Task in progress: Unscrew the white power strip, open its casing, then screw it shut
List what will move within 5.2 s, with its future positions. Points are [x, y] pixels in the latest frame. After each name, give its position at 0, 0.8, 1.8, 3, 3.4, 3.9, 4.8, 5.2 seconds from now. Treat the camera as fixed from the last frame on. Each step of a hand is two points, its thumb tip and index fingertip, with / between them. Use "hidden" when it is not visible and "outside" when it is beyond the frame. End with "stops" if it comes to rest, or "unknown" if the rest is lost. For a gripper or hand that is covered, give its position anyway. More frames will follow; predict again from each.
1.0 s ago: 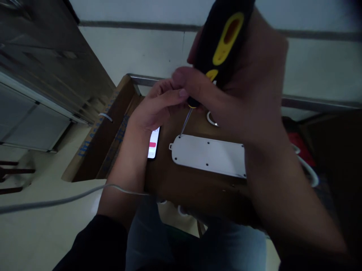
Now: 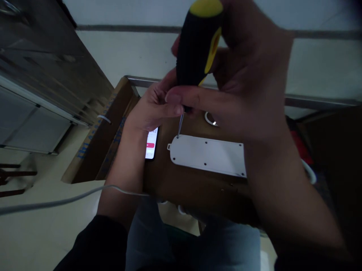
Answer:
black and yellow screwdriver: [191, 75] [185, 70] [190, 72] [176, 77] [181, 75] [176, 74] [185, 70] [182, 72]
left hand: [186, 108]/[185, 90] [184, 104]/[181, 95] [187, 110]/[184, 103] [186, 128]/[178, 117] [181, 116]/[175, 108] [184, 119]/[180, 104] [187, 109]/[175, 107] [184, 111]/[179, 100]
right hand: [180, 92]/[182, 50] [176, 89]/[187, 32] [177, 88]/[179, 28] [170, 99]/[167, 54] [169, 97]/[179, 56] [168, 98]/[177, 60] [167, 92]/[180, 76] [179, 96]/[177, 69]

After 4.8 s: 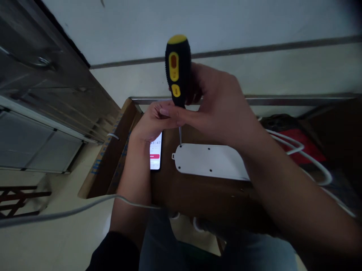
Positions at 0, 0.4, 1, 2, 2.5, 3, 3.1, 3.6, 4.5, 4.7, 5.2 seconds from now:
black and yellow screwdriver: [179, 90] [176, 92] [187, 89] [189, 86] [191, 85] [190, 87] [190, 88] [185, 87] [187, 89] [188, 88] [190, 85]
left hand: [185, 121]/[174, 119] [182, 123]/[177, 113] [183, 123]/[181, 117] [183, 121]/[185, 113] [183, 121]/[186, 111] [183, 120]/[183, 113] [184, 120]/[183, 114] [183, 121]/[180, 113] [182, 121]/[185, 110] [183, 119]/[184, 109] [183, 115]/[181, 107]
right hand: [165, 110]/[174, 96] [175, 113]/[171, 93] [172, 104]/[173, 89] [175, 101]/[175, 86] [175, 100]/[175, 87] [176, 102]/[173, 90] [174, 103]/[174, 90] [171, 109]/[175, 84] [175, 110]/[176, 93] [174, 109]/[175, 93] [174, 106]/[175, 92]

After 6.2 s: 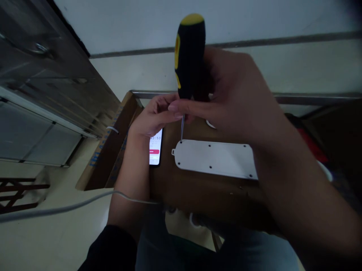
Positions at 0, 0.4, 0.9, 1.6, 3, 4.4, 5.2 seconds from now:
black and yellow screwdriver: [187, 81] [187, 82] [192, 80] [194, 77] hidden hidden [252, 150]
white power strip body: [215, 158] [215, 158] [215, 158] [215, 158] [218, 161] [241, 153] [223, 166]
white power strip cover with blue sockets: hidden hidden hidden hidden hidden [237, 139] [218, 155]
left hand: [183, 112]/[177, 107] [185, 119]/[174, 115] [187, 121]/[184, 117] [193, 121]/[185, 116] [204, 155]/[201, 137] [202, 150]/[206, 135] [197, 166]/[208, 146]
right hand: [173, 104]/[185, 90] [171, 106]/[177, 87] [173, 109]/[174, 78] [176, 99]/[178, 84] outside unknown

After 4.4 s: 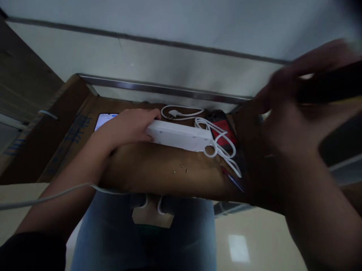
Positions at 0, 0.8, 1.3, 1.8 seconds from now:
white power strip body: [179, 138] [166, 149] [160, 149] [162, 147]
white power strip cover with blue sockets: [179, 128] [166, 142] [160, 142] [162, 140]
left hand: [151, 138]/[155, 125] [148, 153]/[159, 135] [150, 160]/[151, 128] [150, 159]/[153, 128]

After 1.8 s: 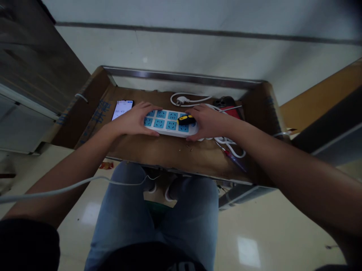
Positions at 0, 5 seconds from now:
white power strip body: [170, 128] [162, 126]
white power strip cover with blue sockets: [170, 122] [170, 107]
left hand: [159, 137]/[162, 111] [160, 85]/[158, 98]

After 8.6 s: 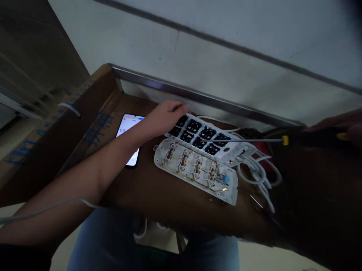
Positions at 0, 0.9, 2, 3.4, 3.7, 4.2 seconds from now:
black and yellow screwdriver: hidden [327, 145] outside outside outside [278, 163]
white power strip cover with blue sockets: [204, 139] [203, 138] [204, 138] [207, 137] [206, 140] [218, 143]
left hand: [189, 107]/[190, 119] [190, 106]/[189, 119] [195, 103]/[190, 117] [192, 129]/[189, 120] stops

